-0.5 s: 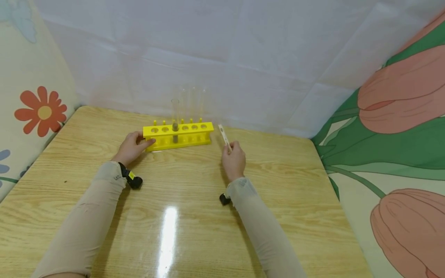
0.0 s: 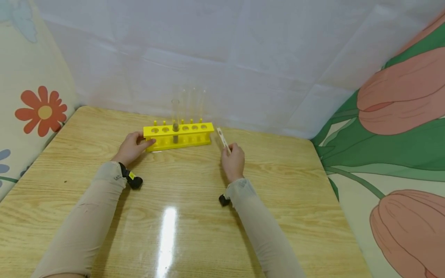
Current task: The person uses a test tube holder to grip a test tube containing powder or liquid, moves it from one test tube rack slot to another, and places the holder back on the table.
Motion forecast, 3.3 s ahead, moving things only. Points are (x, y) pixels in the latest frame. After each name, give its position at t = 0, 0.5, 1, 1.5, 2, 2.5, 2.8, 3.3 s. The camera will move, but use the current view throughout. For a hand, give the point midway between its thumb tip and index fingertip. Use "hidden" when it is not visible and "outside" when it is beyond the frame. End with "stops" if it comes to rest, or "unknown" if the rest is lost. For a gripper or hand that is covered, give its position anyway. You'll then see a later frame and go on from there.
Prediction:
wooden test tube holder clamp: (223, 141) (222, 143) (221, 147) (220, 148) stops
right hand: (227, 149) (226, 152) (226, 154) (225, 156) (224, 157) stops

